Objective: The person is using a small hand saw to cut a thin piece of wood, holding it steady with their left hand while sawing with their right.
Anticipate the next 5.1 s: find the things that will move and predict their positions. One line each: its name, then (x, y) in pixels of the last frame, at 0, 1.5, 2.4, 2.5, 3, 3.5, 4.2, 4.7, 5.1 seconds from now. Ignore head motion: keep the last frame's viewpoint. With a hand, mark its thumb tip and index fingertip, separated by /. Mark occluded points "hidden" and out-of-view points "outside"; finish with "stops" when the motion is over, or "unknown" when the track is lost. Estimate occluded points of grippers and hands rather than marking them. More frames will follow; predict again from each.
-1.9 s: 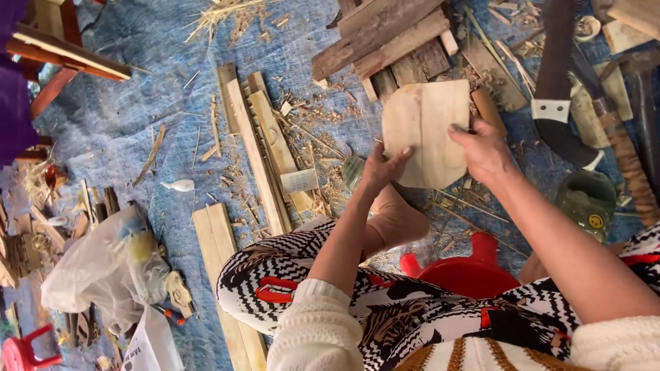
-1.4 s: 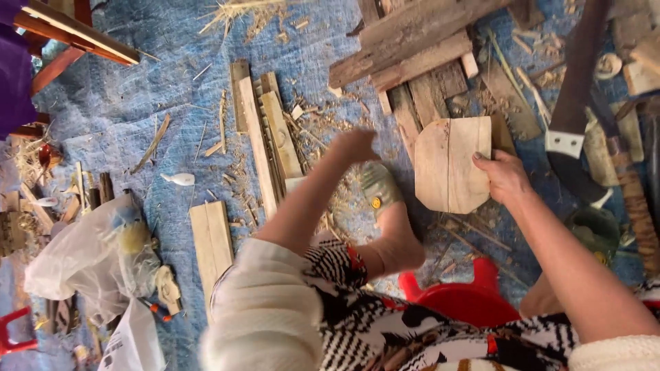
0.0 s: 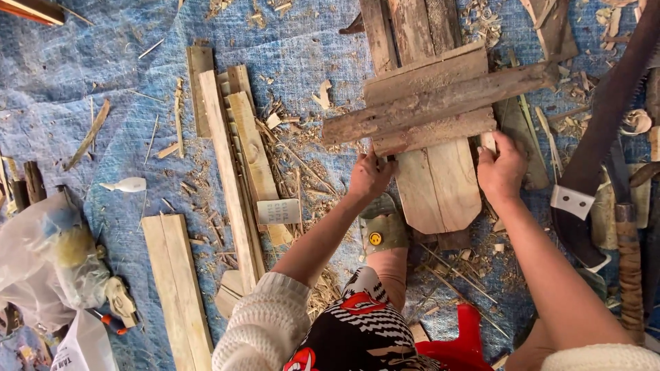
thin pale wooden board with cut corners: (437, 185) (407, 136) (399, 140) (402, 140) (400, 139) stops
hand saw with black and white handle: (598, 139) (598, 139) (603, 114) (607, 114) (509, 126) (480, 146) (483, 134) (483, 140) (483, 143)
left hand: (390, 163)/(377, 147) (428, 139)/(399, 84) (451, 158)/(405, 87) (448, 159)/(407, 88) (442, 158)/(406, 87) (440, 157)/(405, 86) (362, 130)/(393, 89) (444, 156)/(393, 86) (440, 159)/(396, 84)
right hand: (485, 146)/(497, 133) (428, 151)/(428, 147) (549, 220)/(605, 201) (552, 220)/(608, 205) (502, 221)/(513, 223) (493, 233)/(499, 227) (500, 224)/(509, 209) stops

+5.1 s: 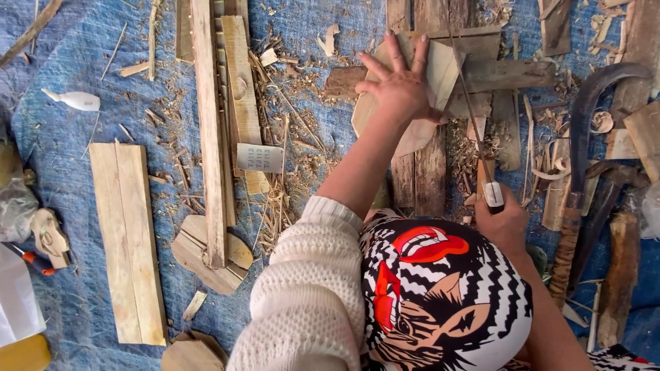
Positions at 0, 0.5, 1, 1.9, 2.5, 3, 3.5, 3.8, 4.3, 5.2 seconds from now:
hand saw with black and white handle: (473, 124) (475, 124) (472, 109) (471, 102) (469, 89) (469, 90) (466, 86) (470, 102) (470, 89) (471, 106)
right hand: (480, 199)/(489, 185) (481, 198)/(488, 188) (477, 183)/(484, 177) (472, 179)/(481, 173) (469, 164)/(475, 160) (469, 167)/(476, 165) (467, 160)/(476, 157) (470, 181)/(480, 178) (467, 170)/(478, 164) (469, 186)/(478, 184)

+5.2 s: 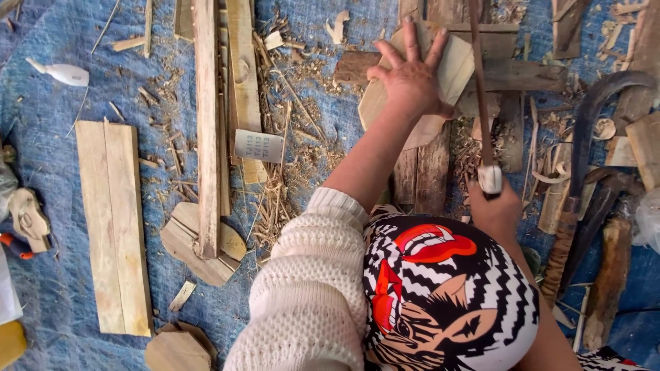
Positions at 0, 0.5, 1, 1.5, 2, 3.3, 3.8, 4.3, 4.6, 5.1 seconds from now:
hand saw with black and white handle: (483, 103) (481, 99) (482, 91) (480, 89) (481, 88) (483, 101) (484, 99) (484, 92) (484, 113) (485, 110)
right hand: (471, 185)/(480, 183) (470, 179)/(479, 181) (469, 171)/(476, 170) (466, 167)/(475, 165) (467, 162)/(477, 161) (469, 180)/(479, 182) (469, 178)/(479, 180) (473, 171)/(484, 170) (475, 197)/(484, 202) (475, 194)/(483, 194)

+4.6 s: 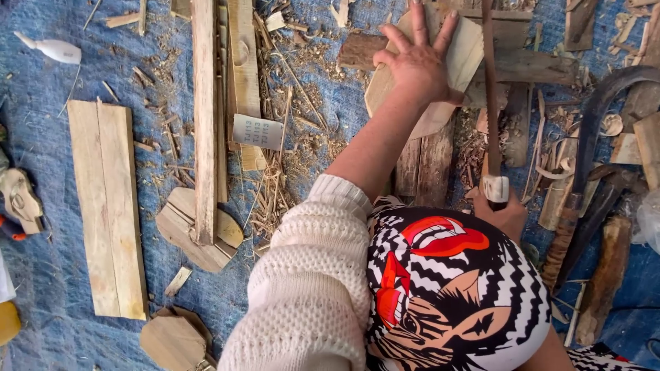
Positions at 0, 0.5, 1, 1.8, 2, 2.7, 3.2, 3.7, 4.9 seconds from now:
hand saw with black and white handle: (492, 106) (493, 103) (493, 91) (493, 86) (492, 108) (491, 76) (491, 74) (490, 78) (488, 102)
right hand: (478, 192)/(487, 198) (478, 189)/(486, 189) (476, 175)/(483, 176) (474, 170)/(488, 166) (478, 194)/(486, 196) (476, 154)/(482, 154) (473, 150)/(483, 151) (473, 156)/(484, 156) (470, 191)/(481, 187)

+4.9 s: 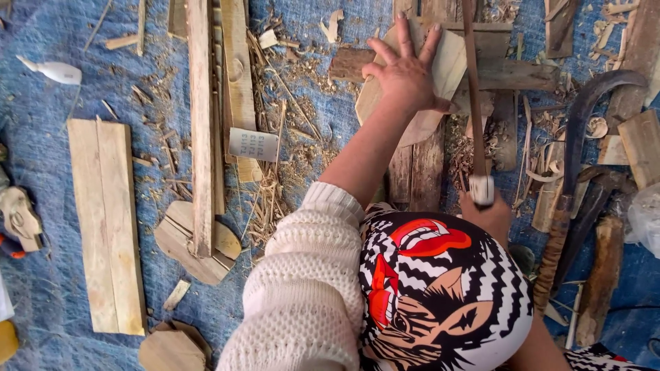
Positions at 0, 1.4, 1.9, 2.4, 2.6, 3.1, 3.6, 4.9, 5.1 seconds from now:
hand saw with black and white handle: (475, 109) (475, 86) (476, 85) (474, 86) (478, 114) (476, 119) (480, 114) (477, 88) (476, 98)
right hand: (462, 197)/(473, 192) (463, 166)/(475, 159) (460, 165)/(469, 160) (464, 164)/(475, 158) (467, 199)/(476, 198) (465, 203)/(475, 197) (469, 197)/(479, 196) (460, 171)/(472, 166) (463, 183)/(476, 177)

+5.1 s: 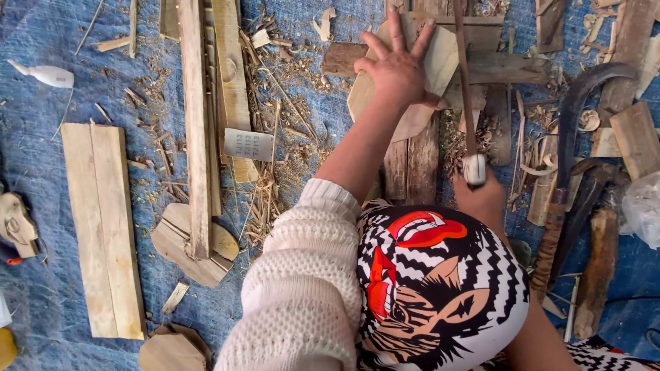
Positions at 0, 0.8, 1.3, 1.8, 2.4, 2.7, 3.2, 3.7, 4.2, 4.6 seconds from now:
hand saw with black and white handle: (466, 95) (470, 109) (471, 114) (469, 115) (464, 79) (465, 121) (466, 98) (468, 77) stops
left hand: (444, 109)/(429, 22) (442, 112)/(430, 22) (444, 105)/(428, 14) (438, 105)/(428, 19) (454, 100)/(432, 15) (451, 98)/(432, 17) (454, 93)/(431, 11) (448, 101)/(436, 17) stops
right hand: (456, 179)/(468, 172) (462, 191)/(472, 183) (461, 195)/(474, 195) (460, 195)/(469, 196) (458, 162)/(469, 154) (458, 205)/(467, 196) (455, 183)/(467, 178) (458, 164)/(467, 161) (455, 166)/(467, 159) (457, 165)/(465, 165)

